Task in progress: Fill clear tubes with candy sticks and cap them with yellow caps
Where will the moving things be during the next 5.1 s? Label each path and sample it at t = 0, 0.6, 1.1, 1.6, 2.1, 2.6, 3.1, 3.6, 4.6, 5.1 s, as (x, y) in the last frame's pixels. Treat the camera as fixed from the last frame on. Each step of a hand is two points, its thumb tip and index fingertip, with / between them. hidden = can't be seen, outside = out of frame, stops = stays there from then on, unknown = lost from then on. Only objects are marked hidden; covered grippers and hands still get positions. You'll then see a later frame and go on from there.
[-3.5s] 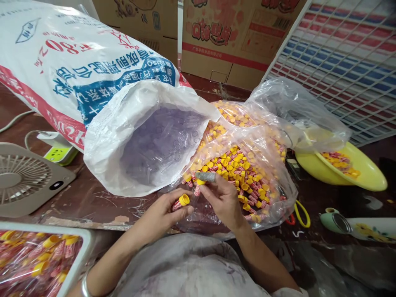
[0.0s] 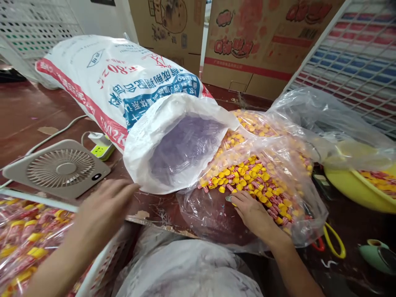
candy stick with yellow cap: hidden (223, 190) (207, 195) (180, 179) (181, 190) (195, 207) (195, 199) (170, 177) (189, 239) (186, 213)
candy stick with yellow cap: hidden hidden hidden hidden hidden (215, 201) (208, 196) (207, 206) (203, 234) (194, 203)
clear plastic tube: hidden hidden hidden hidden hidden hidden hidden hidden (216, 227) (213, 215)
left hand: (141, 193)/(150, 186) (192, 186)/(191, 181) (216, 205)/(212, 202) (173, 183)/(178, 183) (189, 193)/(191, 188) (208, 214)/(208, 208) (212, 202)/(211, 204) (170, 180)/(175, 181) (210, 229)/(223, 220) (206, 209)/(207, 199)
right hand: (237, 205)/(230, 206) (229, 190)/(230, 185) (200, 213)/(206, 192) (227, 191)/(232, 186) (222, 196)/(219, 195) (220, 197)/(218, 196) (196, 217)/(208, 196) (247, 200)/(249, 197) (219, 195)/(216, 191) (199, 227)/(211, 197)

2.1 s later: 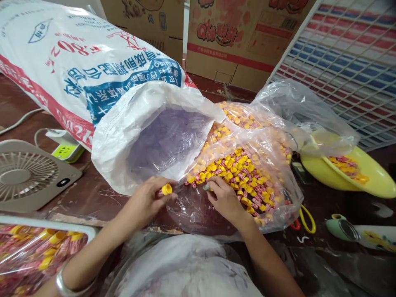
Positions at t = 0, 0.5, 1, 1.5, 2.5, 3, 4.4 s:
candy stick with yellow cap: (166, 190) (182, 206) (181, 198) (153, 176) (173, 244) (172, 214) (181, 267)
candy stick with yellow cap: hidden (202, 198) (194, 194) (193, 204) (188, 236) (180, 203) (193, 251)
candy stick with yellow cap: hidden hidden hidden hidden (204, 195) (200, 202) (202, 254)
clear plastic tube: hidden hidden hidden hidden (202, 227) (200, 213) hidden
left hand: (174, 192)/(178, 186) (195, 212)/(196, 205) (199, 200)/(199, 201) (153, 179)/(160, 180) (196, 230)/(209, 220) (192, 207)/(194, 197) (182, 248)/(208, 247)
right hand: (210, 190)/(207, 190) (207, 194)/(205, 192) (183, 216)/(194, 193) (234, 192)/(236, 190) (206, 192)/(203, 187) (186, 227)/(198, 195) (208, 205)/(201, 192)

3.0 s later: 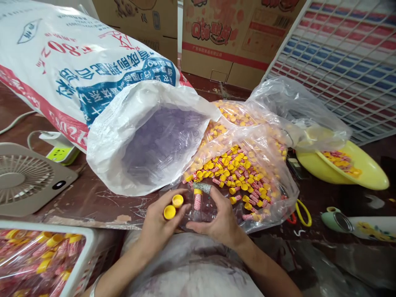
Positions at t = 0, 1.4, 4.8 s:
candy stick with yellow cap: (170, 212) (180, 263) hidden
candy stick with yellow cap: (178, 200) (191, 247) hidden
candy stick with yellow cap: (197, 199) (200, 249) hidden
left hand: (190, 205)/(191, 195) (180, 245)/(206, 243) unknown
right hand: (184, 224)/(195, 192) (204, 201)/(198, 189) unknown

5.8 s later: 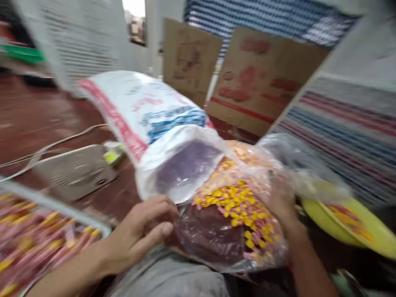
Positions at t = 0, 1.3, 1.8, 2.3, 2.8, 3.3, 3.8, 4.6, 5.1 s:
clear plastic bag of candy sticks: hidden (254, 174) (244, 183) (247, 187) (250, 191) stops
candy stick with yellow cap: hidden hidden hidden hidden hidden hidden (219, 203) (204, 200) (193, 172)
left hand: (173, 218)/(181, 220) (247, 167)/(247, 169) (230, 228)/(230, 230) (210, 259)/(218, 257) (210, 254)/(215, 245) (189, 169)/(192, 167) (214, 217)/(212, 219) (208, 205)/(206, 204) (193, 171)/(196, 169)

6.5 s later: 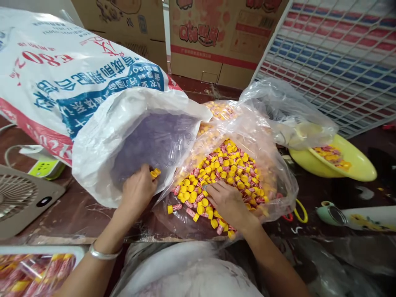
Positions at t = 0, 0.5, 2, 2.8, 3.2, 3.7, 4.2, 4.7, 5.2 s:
candy stick with yellow cap: (153, 175) (165, 198) (155, 213) (89, 250) (100, 243) (96, 239) (86, 288) (128, 243) (140, 239)
candy stick with yellow cap: (157, 172) (177, 195) (175, 210) (139, 214) (119, 220) (125, 222) (137, 242) (163, 224) (168, 221)
clear plastic tube: hidden hidden (168, 208) (128, 218) (114, 220) (117, 219) (125, 247) (155, 226) (161, 225)
candy stick with yellow cap: hidden hidden hidden (192, 203) (196, 204) (192, 207) (184, 218) (197, 217) (200, 215)
left hand: (157, 175)/(151, 172) (187, 206)/(187, 201) (175, 212)/(174, 200) (129, 227)/(131, 201) (118, 233)/(122, 215) (124, 224)/(117, 204) (133, 248)/(130, 229) (158, 232)/(153, 222) (166, 232)/(165, 219)
right hand: (211, 195)/(208, 195) (210, 185)/(208, 180) (181, 211)/(183, 209) (188, 208)/(185, 203) (192, 210)/(192, 208) (187, 213)/(188, 211) (175, 223)/(179, 223) (174, 225)/(176, 219) (180, 222)/(183, 221)

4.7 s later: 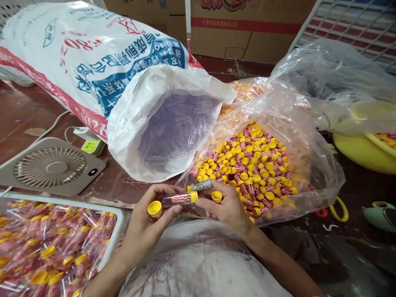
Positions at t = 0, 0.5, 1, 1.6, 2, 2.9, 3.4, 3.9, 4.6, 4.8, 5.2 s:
candy stick with yellow cap: (155, 209) (164, 208) (158, 208) (176, 201) (179, 200) (173, 200) (170, 200) (172, 206) (178, 216) (173, 217) hidden
candy stick with yellow cap: (184, 198) (188, 196) (197, 190) (203, 192) (205, 194) hidden hidden hidden hidden hidden hidden
clear plastic tube: (177, 199) (182, 199) (178, 196) (192, 220) (195, 221) (197, 206) (198, 198) (196, 204) hidden hidden hidden
candy stick with yellow cap: (217, 196) (219, 195) (222, 191) (230, 191) (222, 198) hidden hidden hidden hidden hidden hidden
candy stick with yellow cap: hidden hidden hidden hidden hidden hidden hidden hidden (192, 192) (186, 196) (83, 214)
left hand: (179, 204)/(175, 195) (187, 206)/(186, 195) (180, 202)/(179, 191) (201, 199)/(201, 198) (201, 201)/(199, 204) unknown
right hand: (195, 200)/(196, 196) (199, 198)/(202, 199) (210, 184)/(205, 184) (213, 184)/(213, 182) (203, 199)/(210, 202) unknown

